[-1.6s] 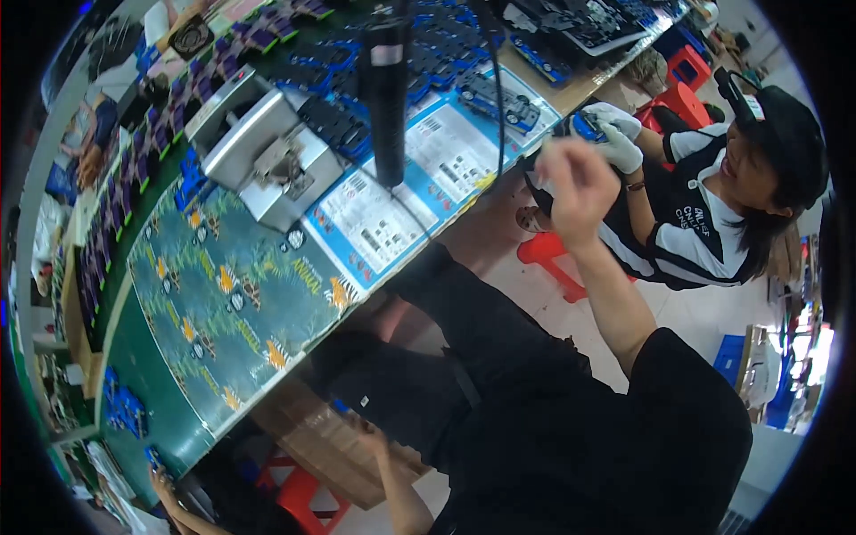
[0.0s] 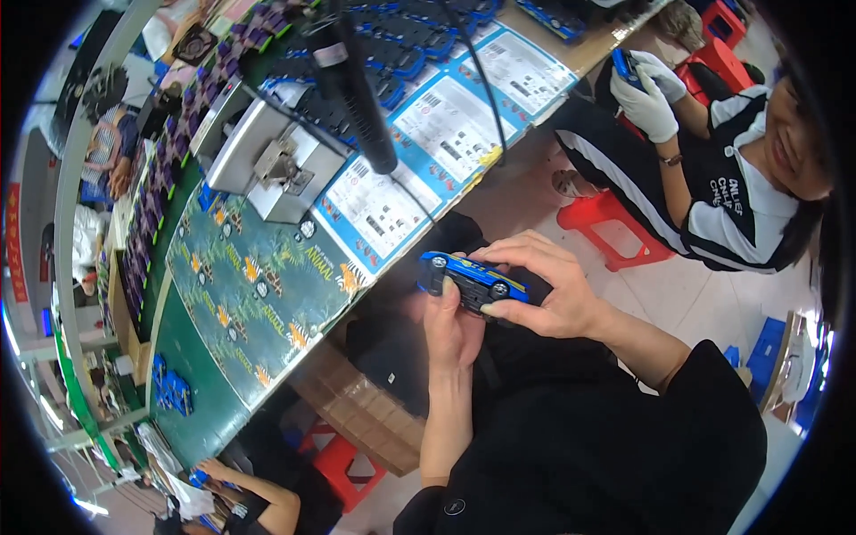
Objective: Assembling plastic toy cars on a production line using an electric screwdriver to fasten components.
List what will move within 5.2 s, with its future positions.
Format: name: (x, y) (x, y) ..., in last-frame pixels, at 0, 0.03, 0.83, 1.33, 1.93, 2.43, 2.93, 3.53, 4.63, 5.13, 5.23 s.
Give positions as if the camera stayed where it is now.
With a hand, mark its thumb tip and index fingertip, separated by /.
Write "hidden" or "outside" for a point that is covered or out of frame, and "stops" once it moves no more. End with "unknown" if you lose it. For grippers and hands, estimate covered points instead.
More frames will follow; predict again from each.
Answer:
blue toy car with yellow stripes: (472, 281) (473, 277) (520, 253) (516, 251) (508, 252) (511, 254) (503, 263) (511, 275) (511, 275) (514, 282) (513, 283)
left hand: (445, 285)/(459, 254) (444, 282)/(459, 251) (479, 227)/(512, 217) (477, 221)/(510, 214) (479, 226)/(503, 219) (487, 230)/(496, 220) (481, 255)/(483, 237) (489, 275)/(484, 263) (506, 292)/(499, 266) (512, 304)/(499, 271) (511, 304)/(498, 272)
right hand: (497, 308)/(493, 258) (497, 307)/(494, 258) (547, 252)/(531, 244) (537, 251)/(521, 242) (530, 244)/(521, 239) (527, 246)/(526, 245) (522, 280)/(515, 257) (534, 292)/(528, 261) (535, 289)/(531, 266) (536, 303)/(535, 267) (536, 301)/(534, 267)

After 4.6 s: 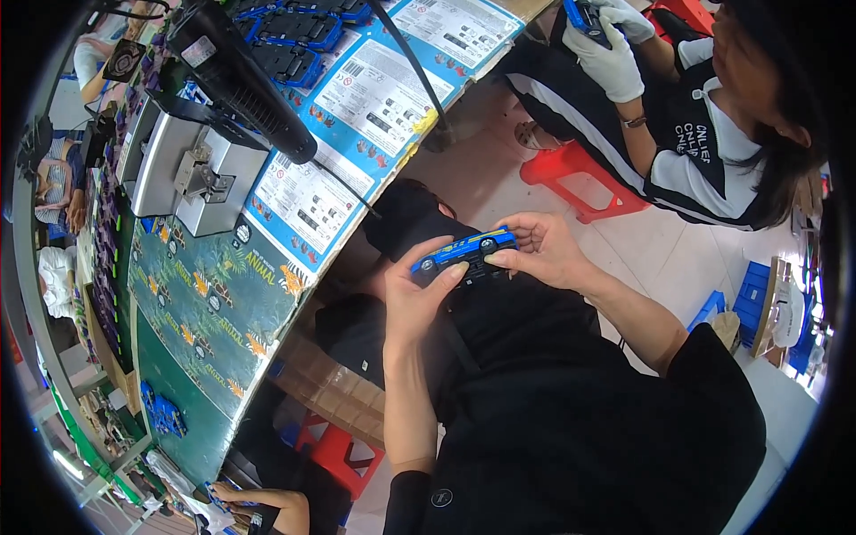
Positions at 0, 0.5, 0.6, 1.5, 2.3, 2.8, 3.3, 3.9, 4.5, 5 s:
blue toy car with yellow stripes: (464, 254) (469, 263) (468, 264) (463, 258) (470, 246) (472, 235) (480, 212) (435, 279) (421, 308) (427, 309)
left hand: (463, 271)/(452, 242) (470, 284)/(452, 249) (469, 284)/(451, 250) (426, 256)/(443, 273) (440, 243)/(451, 268) (453, 257)/(441, 239) (459, 233)/(446, 213) (421, 270)/(406, 253) (438, 296)/(420, 279) (445, 295)/(433, 284)
right hand: (495, 263)/(488, 237) (497, 279)/(492, 239) (497, 277)/(491, 240) (475, 237)/(474, 241) (485, 224)/(482, 231) (502, 245)/(495, 215) (512, 221)/(502, 195) (469, 292)/(464, 282) (428, 293)/(412, 264) (414, 300)/(402, 292)

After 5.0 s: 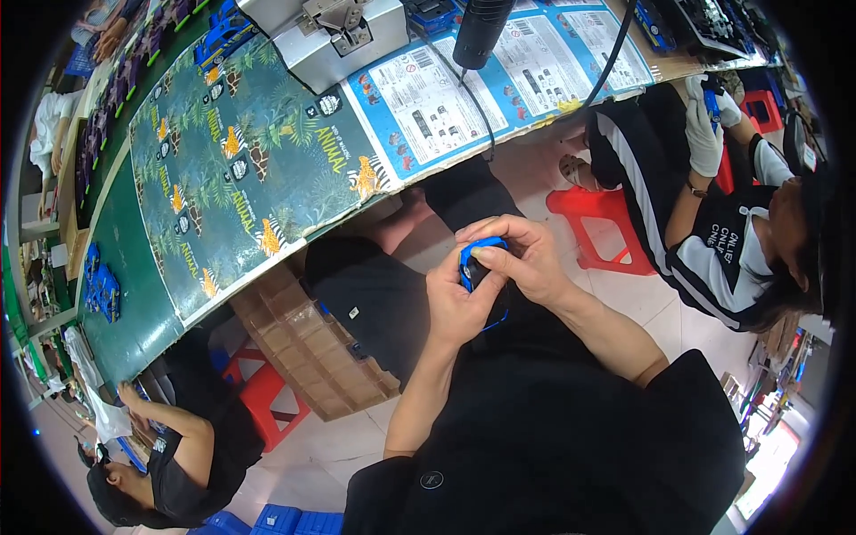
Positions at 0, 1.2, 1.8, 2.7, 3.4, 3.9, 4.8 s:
blue toy car with yellow stripes: (484, 272) (347, 136) (357, 133) (354, 141) (335, 146) (334, 139) (328, 140)
black electric screwdriver: (483, 27) outside outside outside outside outside (439, 56)
left hand: (504, 265)/(495, 250) (349, 112)/(342, 97) (365, 104)/(355, 91) (367, 114)/(358, 95) (343, 141)/(321, 103) (342, 139)/(314, 98) (337, 135)/(319, 96)

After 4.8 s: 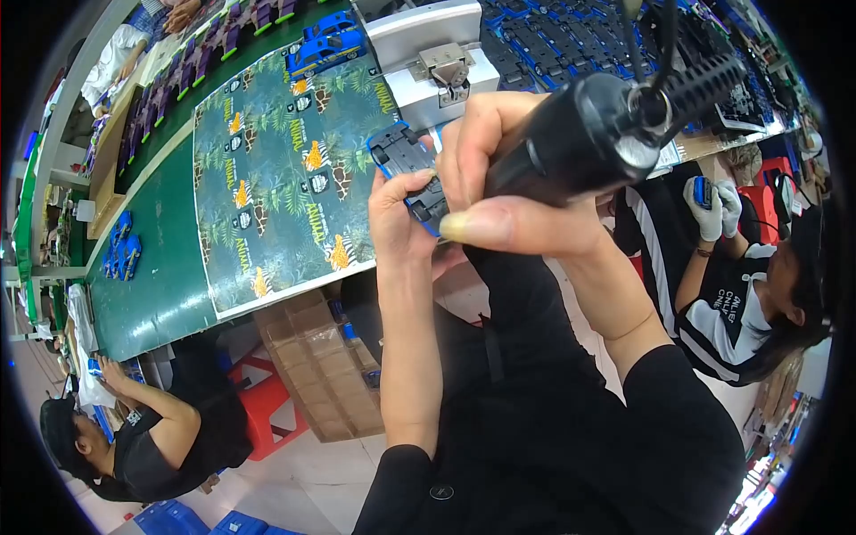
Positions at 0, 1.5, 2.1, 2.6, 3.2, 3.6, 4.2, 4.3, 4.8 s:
blue toy car with yellow stripes: (413, 177) (402, 203) (464, 215) (630, 260) (623, 258) (572, 258) (334, 314) (349, 283) hidden
black electric screwdriver: (562, 147) (597, 87) (568, 51) (568, 75) stops
left hand: (424, 175)/(409, 136) (368, 178)/(389, 139) (437, 181)/(478, 148) (603, 215)/(621, 224) (611, 218)/(629, 231) (575, 229)/(590, 237) (335, 310)/(324, 301) (335, 296)/(322, 287) (345, 348)/(338, 342)
right hand: (456, 225)/(479, 184) (536, 81)/(543, 80) (527, 63)/(529, 55) (664, 246)/(666, 225) (640, 280)/(645, 259) (611, 269)/(608, 255) (546, 284)/(538, 278) (549, 284)/(542, 278) (569, 293)/(568, 284)

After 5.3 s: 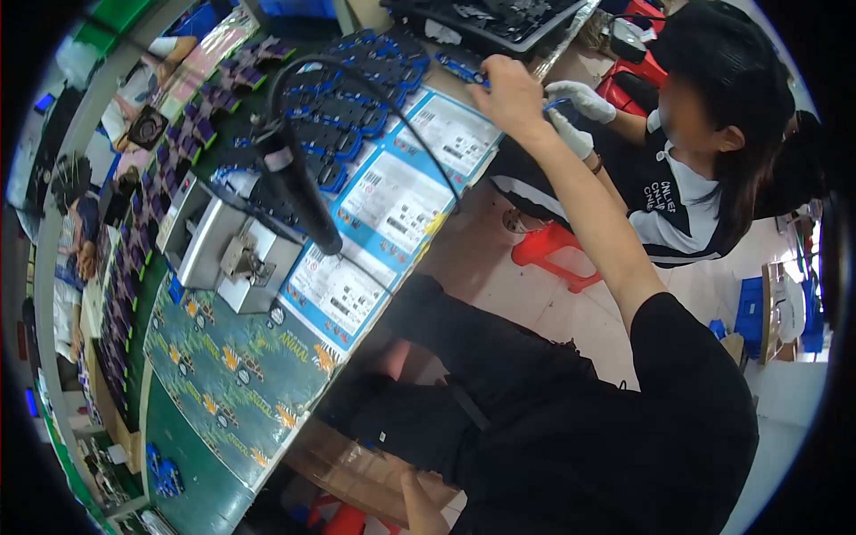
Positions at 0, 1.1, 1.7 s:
blue toy car with yellow stripes: (464, 71) (430, 374) (425, 386)
left hand: (392, 458)/(388, 455) (416, 369)/(414, 351) (384, 405)/(390, 379)
right hand: (472, 86)/(484, 71) (463, 395)/(458, 359) (434, 399)/(432, 370)

